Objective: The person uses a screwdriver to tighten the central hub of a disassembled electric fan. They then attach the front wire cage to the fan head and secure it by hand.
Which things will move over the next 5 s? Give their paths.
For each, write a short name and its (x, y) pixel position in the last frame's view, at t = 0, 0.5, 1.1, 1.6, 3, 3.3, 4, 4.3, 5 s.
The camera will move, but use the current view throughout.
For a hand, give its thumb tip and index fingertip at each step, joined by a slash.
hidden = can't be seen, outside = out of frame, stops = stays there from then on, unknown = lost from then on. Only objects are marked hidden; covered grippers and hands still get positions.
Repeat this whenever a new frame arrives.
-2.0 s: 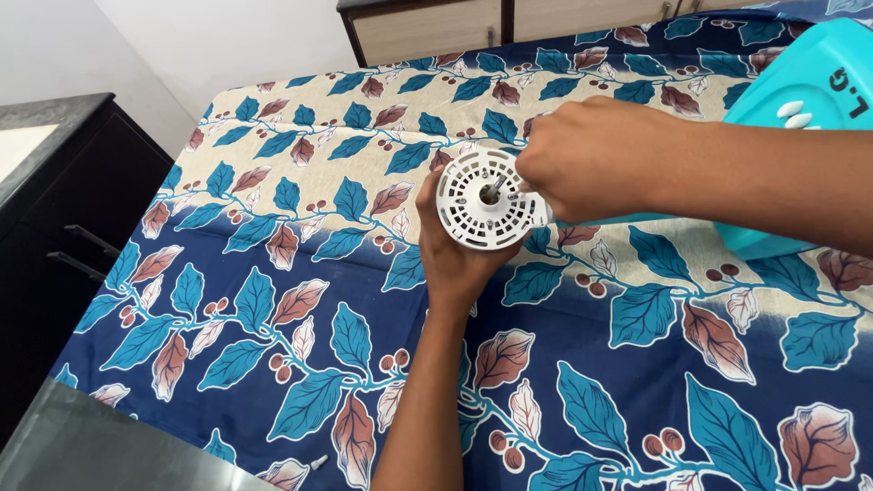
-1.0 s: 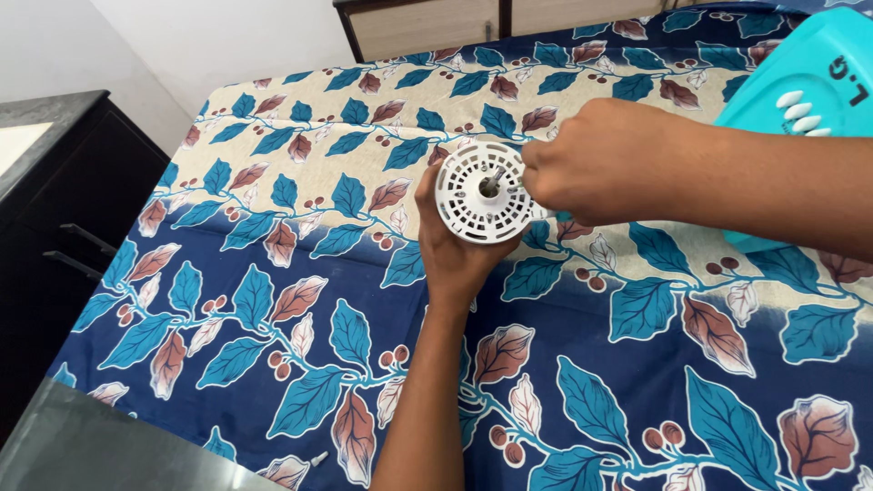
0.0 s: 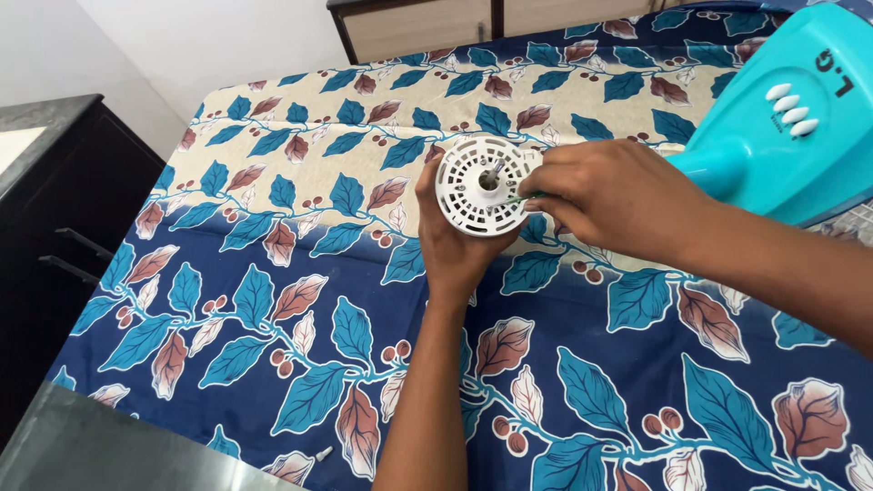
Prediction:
green screwdriver: (524, 203) hidden hidden hidden hidden hidden (549, 160) (548, 142) (518, 144)
right hand: (535, 214)/(535, 195) (555, 207)/(537, 194) (538, 210)/(509, 194) (534, 217)/(514, 185) (546, 204)/(533, 193) (524, 210)/(553, 202) (570, 173)/(570, 153) (550, 159)/(535, 135) (551, 152)/(531, 129)

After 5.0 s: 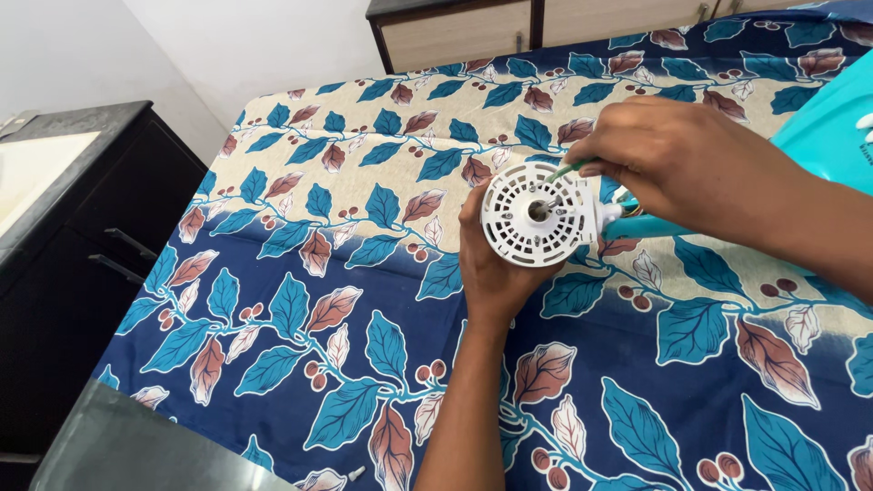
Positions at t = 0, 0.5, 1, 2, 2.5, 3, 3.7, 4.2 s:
green screwdriver: (566, 169) (556, 167) (547, 174) (551, 165) (553, 161) (564, 168) (551, 169) (542, 170)
right hand: (602, 179)/(580, 155) (590, 171)/(562, 154) (574, 176)/(582, 152) (550, 173)/(572, 130) (599, 137)/(578, 116) (608, 169)/(592, 145) (549, 171)/(563, 146) (554, 150)/(588, 143)

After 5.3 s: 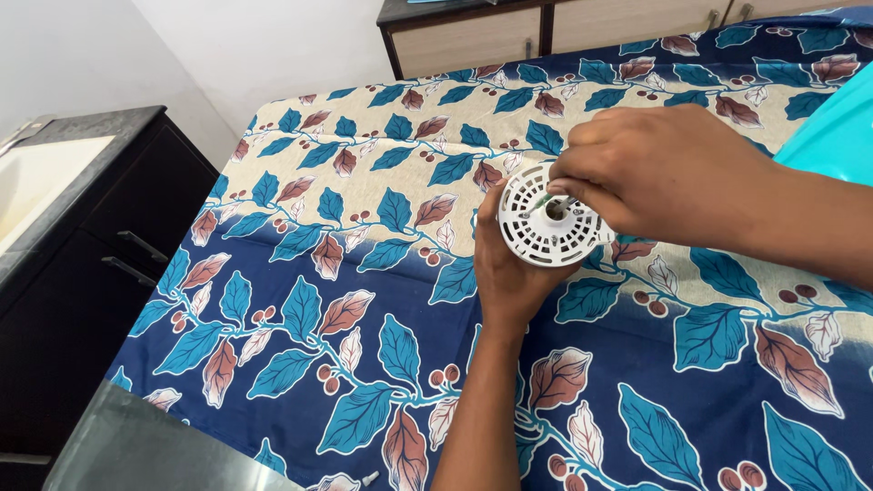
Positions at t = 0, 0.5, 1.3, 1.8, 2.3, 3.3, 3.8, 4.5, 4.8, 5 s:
green screwdriver: (546, 199) (542, 201) (538, 172) outside outside stops
teal fan body with white motor: (551, 215) (549, 216) (551, 214) (564, 217) (579, 218) (586, 214) (597, 220) (608, 223) stops
left hand: (591, 251)/(503, 183) (590, 251)/(502, 183) (589, 250)/(501, 182) (596, 248)/(500, 179) (581, 255)/(494, 184) (580, 251)/(490, 180) (590, 255)/(500, 180) (650, 284)/(591, 245) outside outside
right hand: (564, 192)/(573, 175) (556, 187)/(575, 177) (540, 161)/(558, 160) outside outside outside outside outside outside outside

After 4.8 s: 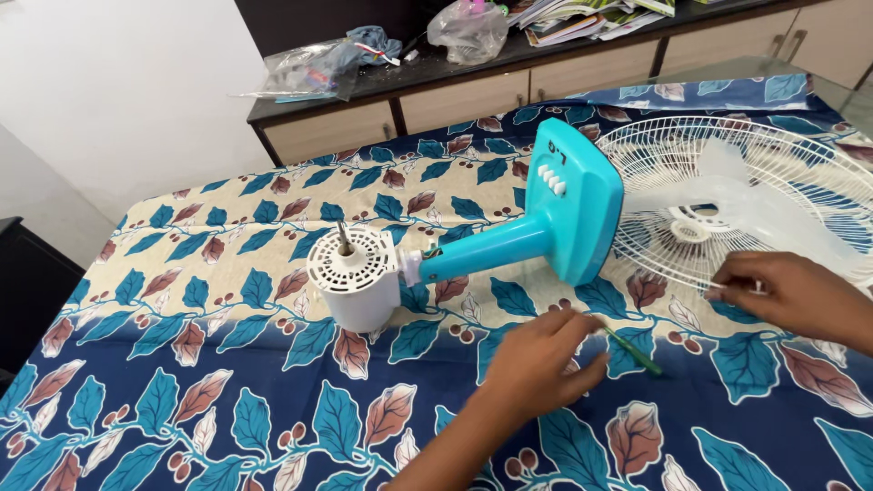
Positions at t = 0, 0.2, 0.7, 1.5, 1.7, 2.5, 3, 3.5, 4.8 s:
white wire grille with perforated hub: (705, 211) (705, 211) (735, 216) (800, 314) (771, 374) (360, 187) (356, 233) (359, 259) (357, 263)
white wire grille with open ring center: (723, 205) (739, 202) (765, 209) (865, 126) (868, 149) (788, 223) (786, 229) (775, 216) (775, 216)
translucent fan blade: (741, 199) (741, 199) (741, 199) (741, 199) (741, 199) (741, 199) (741, 199) (741, 199) (810, 208)
left hand: (606, 362)/(601, 321) (678, 305)/(644, 273) (687, 276)/(626, 262) (669, 391)/(634, 336) (585, 402)/(570, 331) (159, 244)/(188, 191) (166, 260)/(204, 215) (192, 281)/(225, 242) (189, 272)/(223, 269)
right hand: (712, 296)/(728, 291) (731, 278)/(752, 276) (769, 296)/(785, 263) outside outside (776, 325)/(786, 312) (772, 335)/(796, 326) (801, 293)/(821, 304) (820, 245)/(830, 231)

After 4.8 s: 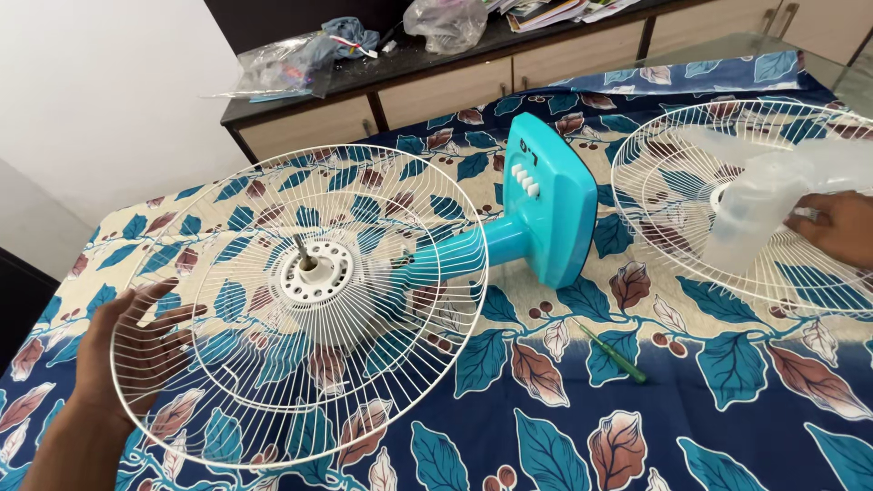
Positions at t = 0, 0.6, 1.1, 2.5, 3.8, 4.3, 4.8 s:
teal fan body with white motor: (390, 273) (390, 273) (390, 273) (390, 273) (336, 298) stops
translucent fan blade: (777, 191) (750, 193) (723, 196) hidden hidden hidden hidden
left hand: (131, 293)/(174, 286) (97, 301)/(182, 273) (128, 341)/(165, 286) (142, 353)/(189, 282) (335, 333)/(318, 304) stops

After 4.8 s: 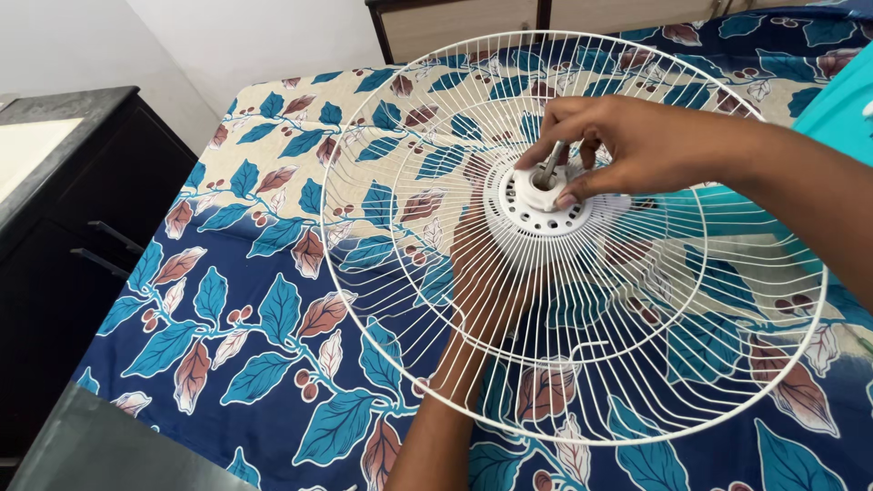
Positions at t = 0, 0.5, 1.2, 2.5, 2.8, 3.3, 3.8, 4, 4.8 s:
teal fan body with white motor: (552, 236) (553, 235) (553, 233) (561, 269) stops
left hand: (520, 278)/(488, 236) (522, 281)/(491, 238) (524, 285)/(493, 242) (376, 209)/(349, 155) (517, 212)/(513, 162) (517, 184)/(501, 164) (523, 206)/(501, 165) (515, 194)/(503, 160) (509, 184)/(505, 162)
right hand: (556, 208)/(516, 165) (562, 207)/(609, 186) (574, 216)/(566, 146) (561, 233)/(554, 158) (563, 223)/(553, 164) (557, 215)/(552, 155) (556, 213)/(568, 180) (558, 213)/(570, 173) (560, 214)/(563, 160)

